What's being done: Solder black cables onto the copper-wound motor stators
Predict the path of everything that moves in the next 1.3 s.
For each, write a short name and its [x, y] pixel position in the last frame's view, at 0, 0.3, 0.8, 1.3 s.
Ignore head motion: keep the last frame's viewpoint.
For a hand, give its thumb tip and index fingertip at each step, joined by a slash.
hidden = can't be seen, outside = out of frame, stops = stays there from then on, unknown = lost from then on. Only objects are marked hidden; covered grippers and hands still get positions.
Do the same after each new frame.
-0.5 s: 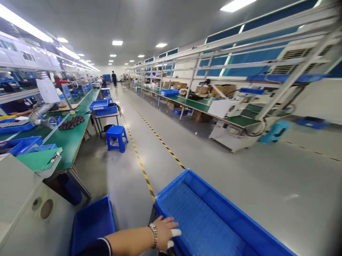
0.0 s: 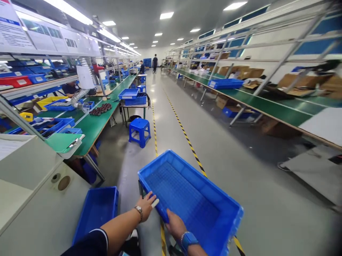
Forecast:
empty blue plastic tray: [187, 201] [165, 169] [140, 147] [125, 142]
small metal-frame cart: [174, 231] [162, 193] [144, 162] [131, 154]
left hand: [149, 213]/[159, 200] [138, 181]/[145, 171] [122, 163]/[127, 156] [110, 160]/[113, 152]
right hand: [169, 225]/[165, 211] [179, 204]/[173, 199] [158, 166]/[156, 167] [144, 155]/[141, 157]

